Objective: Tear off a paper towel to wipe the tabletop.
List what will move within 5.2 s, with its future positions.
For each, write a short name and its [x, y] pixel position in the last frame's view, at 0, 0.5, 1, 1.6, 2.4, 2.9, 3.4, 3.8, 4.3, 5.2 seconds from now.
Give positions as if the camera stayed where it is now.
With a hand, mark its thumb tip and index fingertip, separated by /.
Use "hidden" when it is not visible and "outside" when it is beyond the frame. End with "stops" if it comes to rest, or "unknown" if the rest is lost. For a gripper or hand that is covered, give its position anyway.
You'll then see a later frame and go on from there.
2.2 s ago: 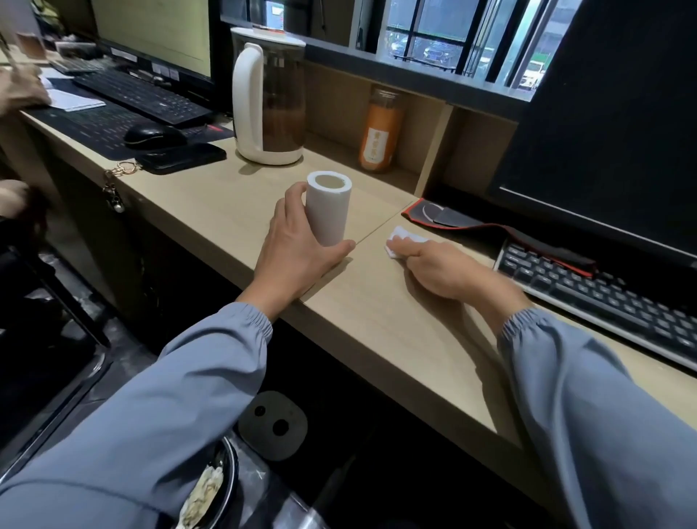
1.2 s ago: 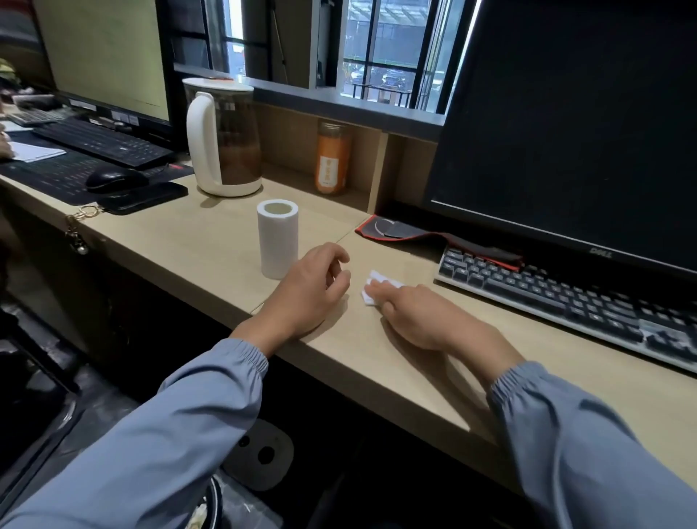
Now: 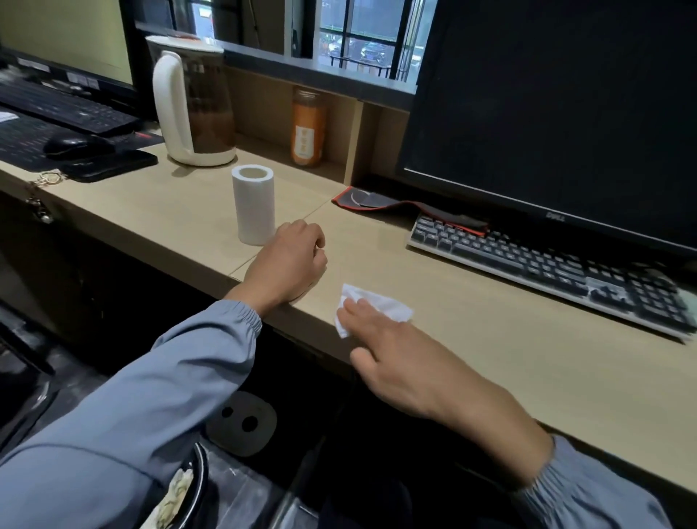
white paper towel piece: [370, 307] [385, 287] [400, 228] [409, 228] [376, 300] [386, 301] [414, 251] [424, 305] [448, 326] [450, 272]
left hand: [318, 248]/[319, 246] [329, 242]/[328, 250] [327, 241]/[327, 250] [323, 238]/[325, 250] [318, 243]/[327, 250] [325, 250]/[325, 252] [322, 248]/[327, 254] [325, 247]/[328, 254] [397, 265]/[399, 269] [395, 270]/[399, 274]
right hand: [360, 343]/[341, 323] [329, 305]/[359, 278] [341, 221]/[383, 225] [341, 218]/[389, 220] [321, 350]/[351, 292] [328, 338]/[363, 291] [389, 264]/[401, 245] [385, 353]/[395, 295] [404, 364]/[417, 312] [417, 294]/[426, 266]

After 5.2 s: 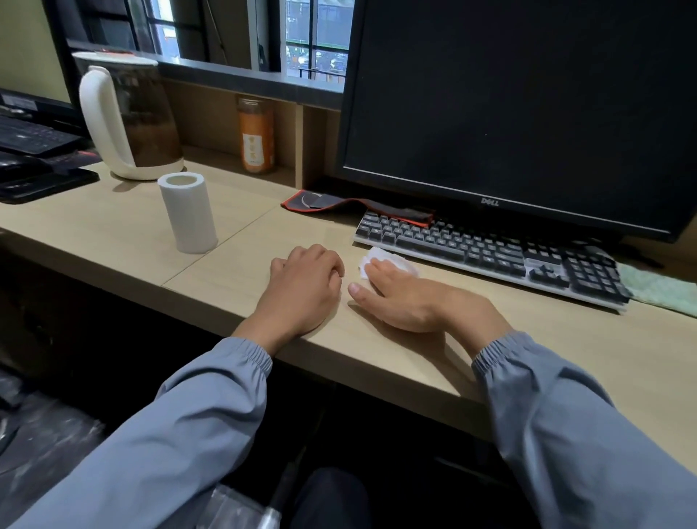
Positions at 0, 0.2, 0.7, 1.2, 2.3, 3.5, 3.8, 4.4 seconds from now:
white paper towel piece: [387, 264] [406, 309] [436, 346] [414, 262] [490, 381] [498, 290] [501, 295] [524, 393]
left hand: [333, 266]/[341, 270] [336, 267]/[340, 274] [357, 277]/[360, 275] [363, 278]/[359, 277] [366, 281]/[361, 278] [421, 299]/[421, 296] stops
right hand: [351, 288]/[368, 261] [368, 365]/[380, 303] [394, 396]/[400, 327] [383, 271]/[386, 253] [458, 437]/[446, 363] [487, 302]/[477, 281] [484, 317]/[474, 289] [518, 450]/[488, 381]

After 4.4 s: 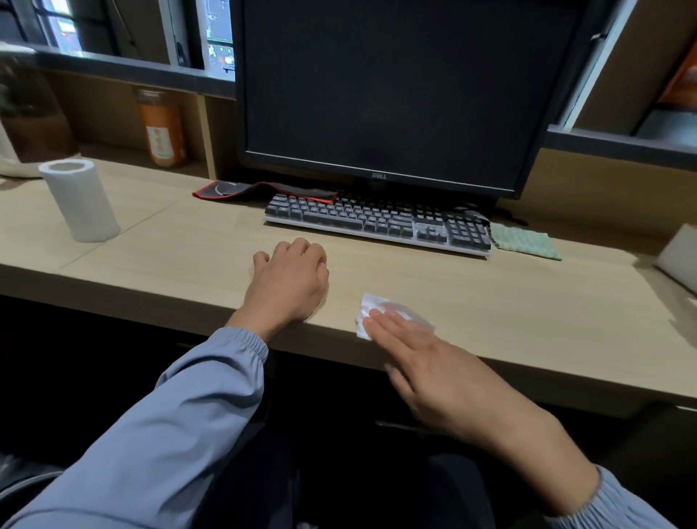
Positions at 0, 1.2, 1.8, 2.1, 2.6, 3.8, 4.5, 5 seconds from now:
white paper towel piece: [390, 315] [401, 252] [434, 270] [446, 325] [482, 338] [476, 262] [509, 342] [536, 341]
left hand: [318, 261]/[321, 260] [323, 262]/[322, 264] [389, 270]/[392, 271] [393, 274]/[392, 273] [395, 276]/[391, 275] [395, 276]/[393, 274] [397, 276]/[393, 276] [439, 288]/[445, 277]
right hand: [386, 359]/[364, 312] [411, 253]/[394, 243] [436, 276]/[418, 264] [462, 360]/[423, 323] [536, 388]/[467, 334] [490, 265]/[470, 258] [550, 386]/[484, 353] [569, 392]/[521, 354]

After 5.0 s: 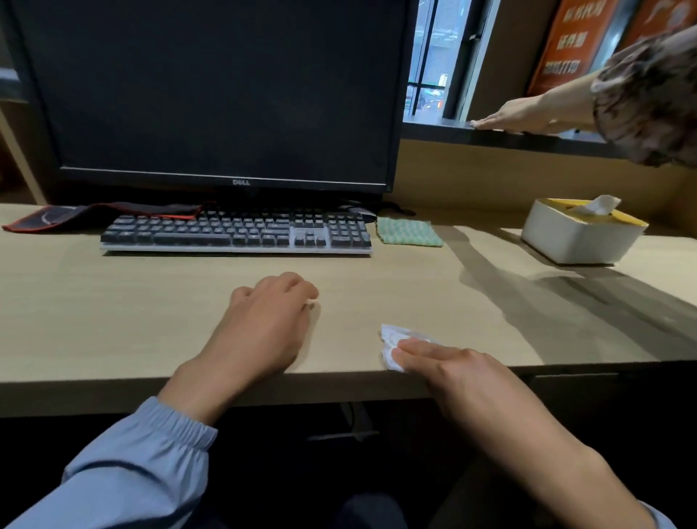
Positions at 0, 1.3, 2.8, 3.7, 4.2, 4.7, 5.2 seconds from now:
white paper towel piece: [400, 344] [377, 256] [378, 277] [403, 307] [394, 250] [407, 273] [445, 351]
left hand: [306, 301]/[316, 287] [352, 308]/[351, 300] [355, 307]/[353, 297] [357, 308]/[350, 310] [365, 305]/[351, 303] stops
right hand: [434, 390]/[386, 360] [382, 255]/[377, 247] [389, 271]/[382, 275] [409, 305]/[402, 307] [402, 246]/[398, 251] [416, 267]/[415, 275] [461, 376]/[448, 364]

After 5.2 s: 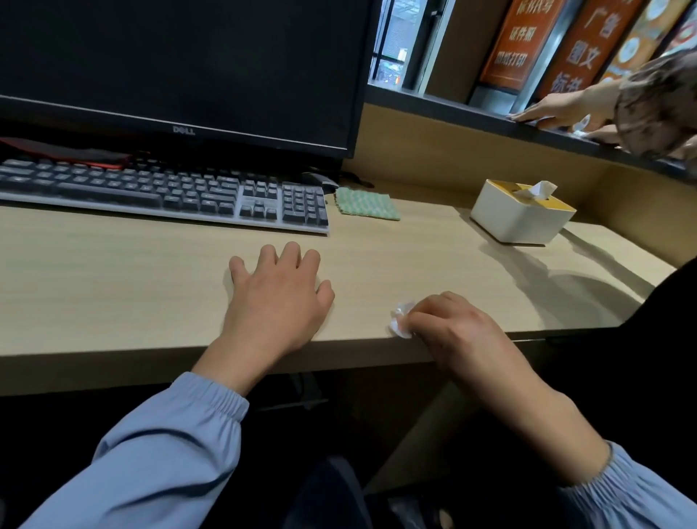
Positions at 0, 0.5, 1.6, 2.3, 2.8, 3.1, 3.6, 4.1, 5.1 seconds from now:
white paper towel piece: [402, 320] [412, 291] [399, 232] [435, 316] [430, 279] [420, 243] [404, 208] [394, 193] [459, 318]
left hand: [323, 276]/[307, 272] [322, 276]/[307, 275] [326, 276]/[308, 268] [324, 278]/[307, 273] [331, 274]/[310, 250] [342, 263]/[309, 235] [345, 266]/[311, 240] [343, 263]/[310, 247] [328, 273]/[312, 255]
right hand: [415, 343]/[405, 331] [413, 301]/[415, 306] [422, 236]/[414, 246] [445, 340]/[433, 333] [442, 281]/[430, 285] [438, 248]/[425, 254] [421, 204]/[406, 209] [411, 187]/[395, 195] [470, 336]/[459, 325]

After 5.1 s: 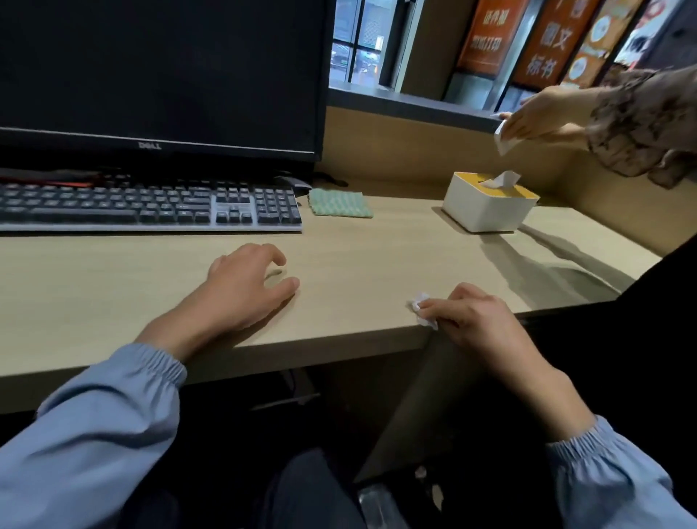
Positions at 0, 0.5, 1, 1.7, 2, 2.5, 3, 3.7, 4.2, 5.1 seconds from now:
white paper towel piece: [424, 310] [427, 321] [422, 317] [426, 322] [415, 322] [422, 317] [382, 319] [259, 334] [152, 348] outside
left hand: [298, 277]/[284, 260] [334, 303]/[322, 308] [338, 311]/[322, 303] [343, 315]/[323, 302] [344, 313]/[324, 303] [341, 314]/[323, 301] [339, 311]/[323, 301] [197, 341]/[195, 335] [36, 407]/[35, 350] outside
right hand: [435, 326]/[424, 317] [432, 333]/[430, 312] [436, 331]/[429, 322] [444, 327]/[438, 317] [429, 330]/[422, 320] [434, 330]/[429, 314] [403, 332]/[393, 315] [281, 347]/[272, 330] [172, 360]/[162, 346] outside

